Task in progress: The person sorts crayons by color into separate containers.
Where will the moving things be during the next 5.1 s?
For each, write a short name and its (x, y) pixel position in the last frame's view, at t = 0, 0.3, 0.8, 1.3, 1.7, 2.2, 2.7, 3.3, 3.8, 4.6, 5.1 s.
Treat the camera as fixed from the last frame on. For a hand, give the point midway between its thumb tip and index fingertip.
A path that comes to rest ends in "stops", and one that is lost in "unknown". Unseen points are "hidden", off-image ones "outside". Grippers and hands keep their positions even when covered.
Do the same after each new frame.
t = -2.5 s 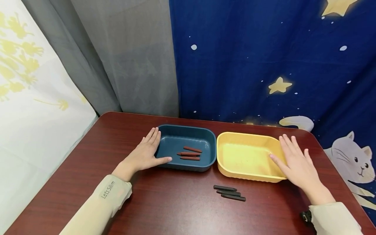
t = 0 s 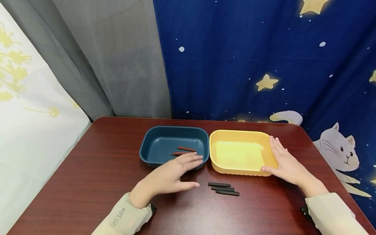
black crayon: (219, 185) (219, 185) (219, 185) (219, 185) (221, 186) (221, 187) (224, 184) (229, 174) (233, 159) (236, 162) (238, 163)
left hand: (199, 173) (208, 180) (219, 188) (218, 189) (213, 189) (213, 188) (216, 186) (224, 175) (228, 160) (230, 162) (235, 160)

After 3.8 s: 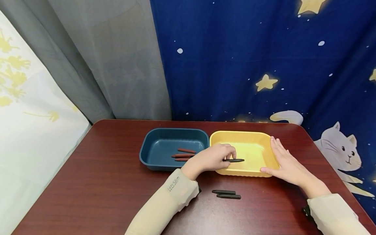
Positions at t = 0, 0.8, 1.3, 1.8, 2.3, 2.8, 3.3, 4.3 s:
black crayon: (224, 192) (224, 192) (224, 192) (224, 192) (224, 192) (230, 193) (232, 194) (239, 193)
left hand: (229, 161) (231, 164) (236, 161) (235, 173) (230, 192) (225, 193) (224, 194) (232, 193)

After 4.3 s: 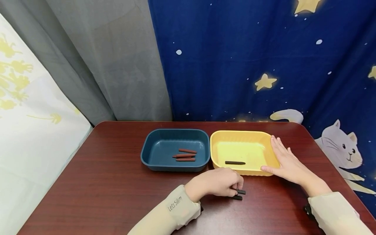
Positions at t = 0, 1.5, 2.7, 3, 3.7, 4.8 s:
black crayon: (239, 191) (235, 158) (231, 160) stops
black crayon: (236, 197) (236, 197) (236, 197) (235, 197) (233, 199) (236, 178)
left hand: (233, 192) (231, 159) (234, 196) (227, 199) (223, 198) (228, 178)

